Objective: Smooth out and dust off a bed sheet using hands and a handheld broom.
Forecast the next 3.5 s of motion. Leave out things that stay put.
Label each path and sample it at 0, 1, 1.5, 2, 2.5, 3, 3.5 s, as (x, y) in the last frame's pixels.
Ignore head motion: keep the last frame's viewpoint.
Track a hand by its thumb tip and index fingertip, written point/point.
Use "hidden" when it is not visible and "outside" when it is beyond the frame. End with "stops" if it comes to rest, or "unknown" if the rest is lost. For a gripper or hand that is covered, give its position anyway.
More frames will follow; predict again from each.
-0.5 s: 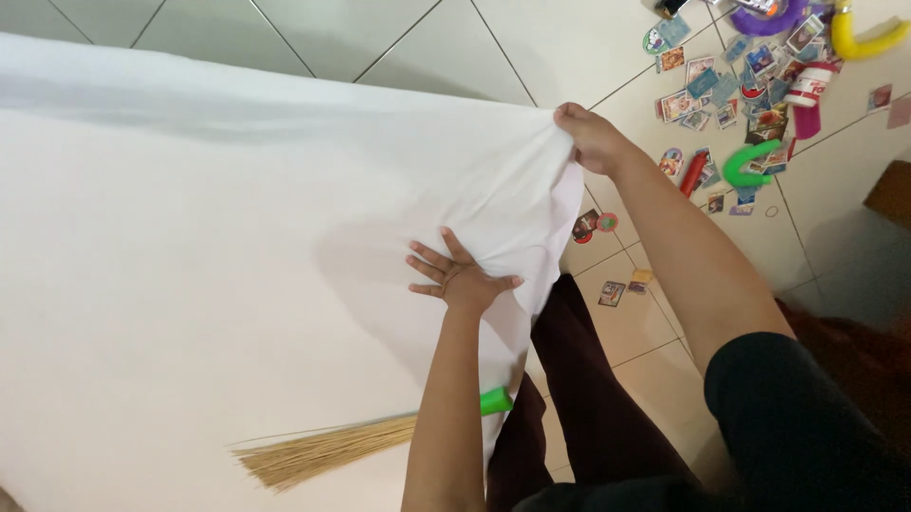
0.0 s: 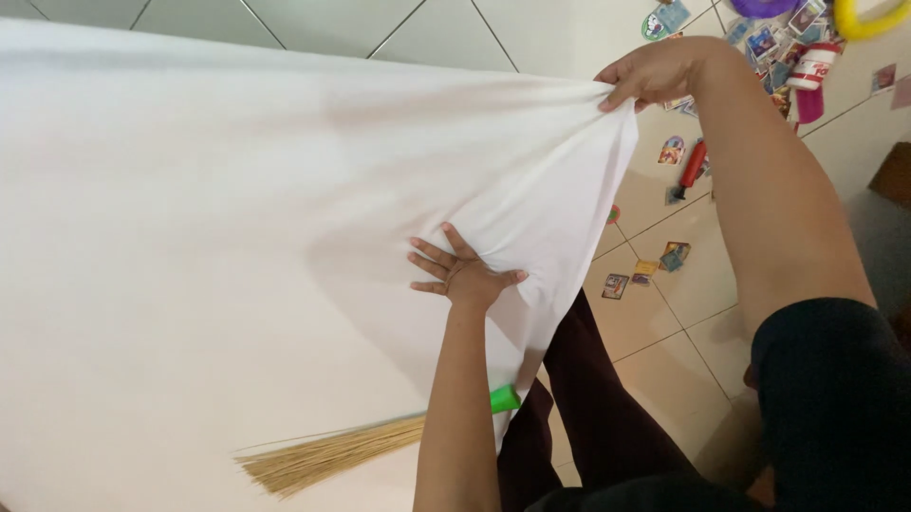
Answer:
white bed sheet: (270, 256) (266, 355) (327, 377) stops
straw hand broom with green handle: (377, 441) (377, 441) (367, 455) (562, 277) (383, 458) (244, 465) outside
left hand: (529, 274)/(436, 224) (526, 276)/(455, 231) (440, 496)/(416, 484) outside outside outside outside
right hand: (600, 110)/(592, 104) (576, 125)/(585, 136) (494, 424)/(478, 399) (651, 338)/(678, 322) (514, 454)/(511, 435) (391, 446)/(398, 426) (497, 480)/(487, 469)

